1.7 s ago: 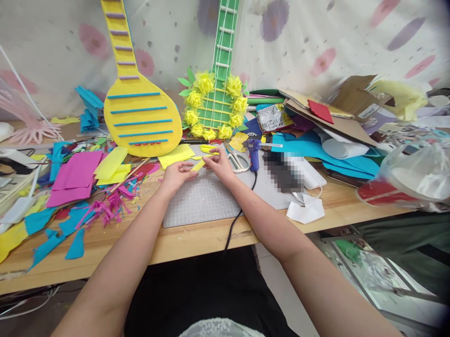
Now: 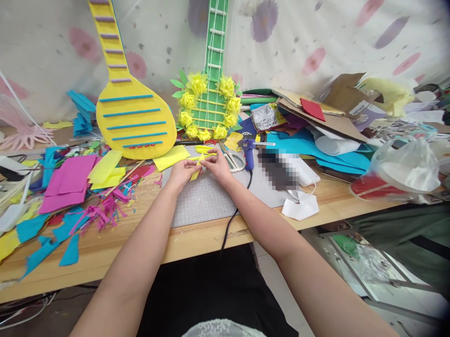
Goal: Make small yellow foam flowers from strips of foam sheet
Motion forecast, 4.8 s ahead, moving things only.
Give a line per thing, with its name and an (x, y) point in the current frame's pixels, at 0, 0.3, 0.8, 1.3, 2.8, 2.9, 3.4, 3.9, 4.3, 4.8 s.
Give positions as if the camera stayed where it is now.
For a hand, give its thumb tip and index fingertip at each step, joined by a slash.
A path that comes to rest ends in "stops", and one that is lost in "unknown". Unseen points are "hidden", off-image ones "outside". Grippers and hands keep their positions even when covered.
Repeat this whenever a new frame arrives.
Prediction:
yellow foam strip: (197, 170) (197, 169) (197, 172) (200, 174) (203, 167) (206, 165) (208, 162) (209, 160) (193, 147) (199, 155)
left hand: (204, 166)/(197, 165) (204, 167)/(197, 165) (206, 167)/(199, 164) (208, 169)/(198, 164) (204, 165)/(204, 168) (204, 166)/(204, 169) (203, 166)/(198, 174) (200, 160)/(192, 162) (185, 153)/(176, 150) (174, 153)/(174, 148)
right hand: (199, 160)/(208, 154) (201, 158)/(210, 154) (198, 161)/(207, 154) (200, 159)/(210, 152) (209, 154)/(219, 148) (210, 153)/(221, 148) (214, 150)/(227, 146) (217, 149)/(228, 148) (221, 147)/(230, 144) (219, 150)/(226, 146)

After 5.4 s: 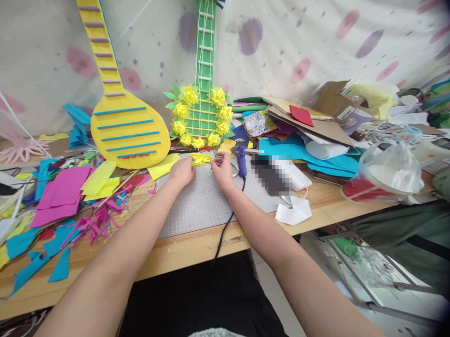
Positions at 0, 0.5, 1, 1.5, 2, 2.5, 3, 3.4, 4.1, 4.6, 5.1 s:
yellow foam strip: (197, 163) (192, 176) (195, 175) (195, 179) (195, 177) (192, 173) (193, 172) (191, 165) (194, 170) (193, 173) (195, 175)
yellow foam strip: hidden hidden hidden hidden (198, 184) (196, 184) (197, 181) (195, 176) (194, 176) (193, 177) (192, 185)
left hand: (194, 169)/(194, 161) (192, 180)/(191, 170) (195, 182)/(193, 176) (189, 181)/(188, 176) (194, 181)/(191, 178) (188, 180)/(187, 176) (184, 179)/(187, 178) (183, 174)/(181, 172) (185, 173)/(187, 171) (179, 169)/(187, 172) (198, 174)/(196, 175)
right hand: (211, 161)/(216, 155) (211, 165)/(212, 159) (199, 176)/(199, 167) (201, 173)/(204, 164) (206, 175)/(206, 163) (205, 174)/(207, 163) (205, 173)/(208, 161) (204, 169)/(209, 159) (204, 168)/(210, 161) (203, 167)/(209, 160) (199, 168)/(204, 159)

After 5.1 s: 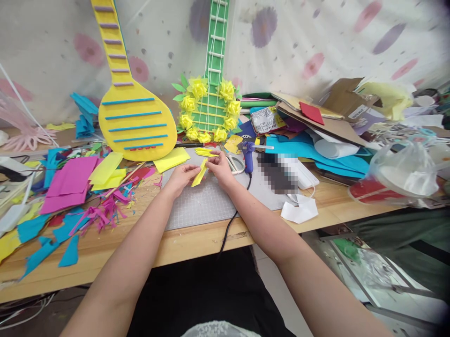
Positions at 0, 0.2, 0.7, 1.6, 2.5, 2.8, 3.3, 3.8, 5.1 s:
yellow foam strip: (201, 169) (201, 172) (194, 172) (199, 171) (197, 172) (196, 172) (194, 177) (195, 171) (196, 171)
right hand: (205, 163)/(211, 154) (204, 163)/(209, 155) (201, 163)/(206, 160) (198, 163)/(205, 166) stops

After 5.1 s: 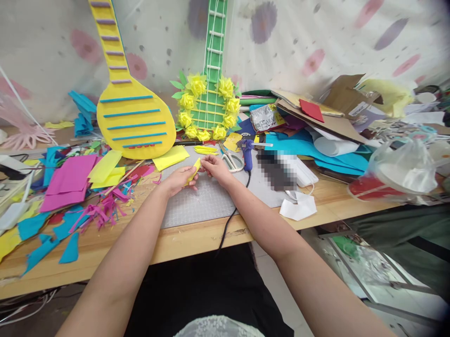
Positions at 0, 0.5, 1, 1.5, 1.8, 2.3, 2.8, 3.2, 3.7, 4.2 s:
yellow foam strip: (195, 168) (198, 167) (200, 163) (196, 172) (199, 169) (206, 161) (190, 170) (187, 168) (188, 157) (196, 160)
left hand: (201, 167)/(201, 173) (204, 170)/(200, 177) (204, 171)/(200, 178) (203, 172)/(204, 179) (202, 173)/(204, 180) (194, 172)/(195, 183) (200, 164)/(203, 171) (195, 165)/(200, 170) (191, 164)/(193, 176) (175, 156)/(179, 173)
right hand: (198, 159)/(203, 163) (195, 162)/(202, 168) (193, 165)/(201, 169) (196, 161)/(206, 167) (201, 157)/(209, 164) (210, 144)/(220, 153) (185, 153)/(197, 160) (184, 155)/(196, 160) (183, 150)/(196, 153) (195, 150)/(205, 154)

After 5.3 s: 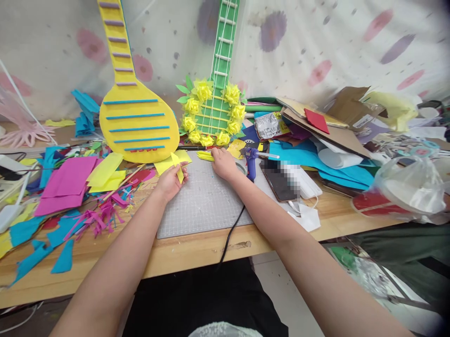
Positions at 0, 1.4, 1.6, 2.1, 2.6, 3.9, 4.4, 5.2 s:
yellow foam strip: (178, 168) (179, 166) (178, 167) (189, 174) (190, 171) (188, 176) (189, 179) (191, 167)
yellow foam strip: (205, 154) (183, 174) (182, 174) hidden hidden hidden hidden hidden
left hand: (181, 166)/(187, 163) (184, 162)/(190, 163) (182, 161)/(188, 164) (197, 175)/(199, 180) (197, 174)/(197, 181) (194, 180)/(200, 182) (196, 181)/(201, 182) (195, 175)/(196, 180)
right hand: (216, 159)/(212, 155) (183, 173)/(186, 172) (187, 169)/(189, 168) (190, 165)/(194, 167) (191, 170)/(194, 173) (191, 170)/(193, 169) (190, 171)/(196, 171) (186, 171)/(191, 175)

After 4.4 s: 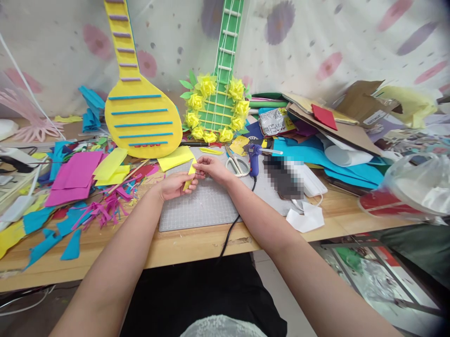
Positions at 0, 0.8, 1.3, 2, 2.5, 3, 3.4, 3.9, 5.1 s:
yellow foam strip: (191, 174) (193, 162) (195, 166) (182, 157) (172, 155) (179, 158) (185, 160) (173, 155) (179, 154)
yellow foam strip: (211, 151) (211, 151) (211, 151) (206, 148) (188, 164) (191, 168) (195, 172) (190, 169) (188, 170)
left hand: (197, 176)/(202, 178) (197, 170)/(198, 175) (199, 171)/(199, 176) (185, 162)/(189, 165) (187, 157)/(183, 163) (193, 164)/(190, 167) (197, 166)/(193, 169) (186, 156)/(184, 162) (185, 157)/(191, 161)
right hand: (191, 166)/(198, 167) (188, 166)/(193, 171) (191, 157)/(198, 163) (214, 150)/(210, 148) (192, 165)/(194, 162) (192, 160)/(195, 161) (192, 160)/(197, 162) (188, 169)/(192, 167) (187, 163)/(189, 163)

